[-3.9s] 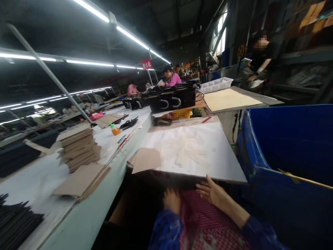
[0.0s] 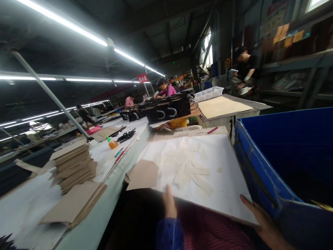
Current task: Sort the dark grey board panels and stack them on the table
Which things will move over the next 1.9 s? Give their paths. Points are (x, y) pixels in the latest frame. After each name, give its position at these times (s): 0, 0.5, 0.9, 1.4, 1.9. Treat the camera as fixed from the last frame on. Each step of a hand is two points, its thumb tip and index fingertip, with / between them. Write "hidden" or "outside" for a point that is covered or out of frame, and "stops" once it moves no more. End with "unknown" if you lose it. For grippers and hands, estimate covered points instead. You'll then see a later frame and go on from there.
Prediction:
white paper-covered work board: (190, 167) (189, 165) (187, 164) (192, 158) (189, 159)

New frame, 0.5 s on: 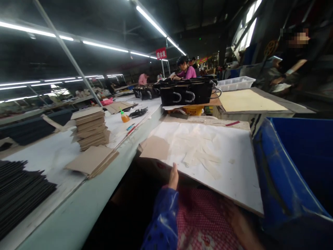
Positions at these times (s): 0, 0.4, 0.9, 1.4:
white paper-covered work board: (200, 153) (202, 152) (208, 148) (201, 149)
right hand: (223, 199)/(219, 201) (196, 178)/(192, 179) (210, 167)/(208, 171) (217, 177)/(218, 182)

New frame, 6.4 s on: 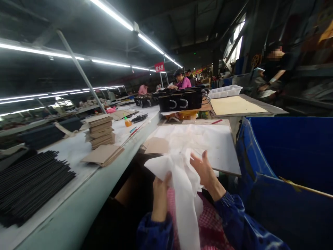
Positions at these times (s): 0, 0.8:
thin white sheet: (180, 181) (175, 187)
left hand: (171, 170)/(168, 166) (141, 169)/(146, 169)
right hand: (204, 150)/(184, 152) (196, 158)/(195, 165)

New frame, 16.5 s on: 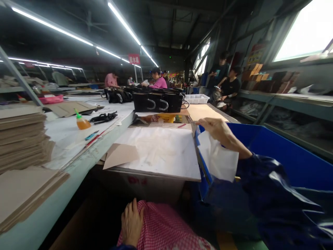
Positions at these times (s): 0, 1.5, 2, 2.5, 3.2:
thin white sheet: (217, 156) (135, 219) (156, 182) (176, 148) (198, 153)
right hand: (197, 122)/(194, 128) (151, 214)/(153, 210) unknown

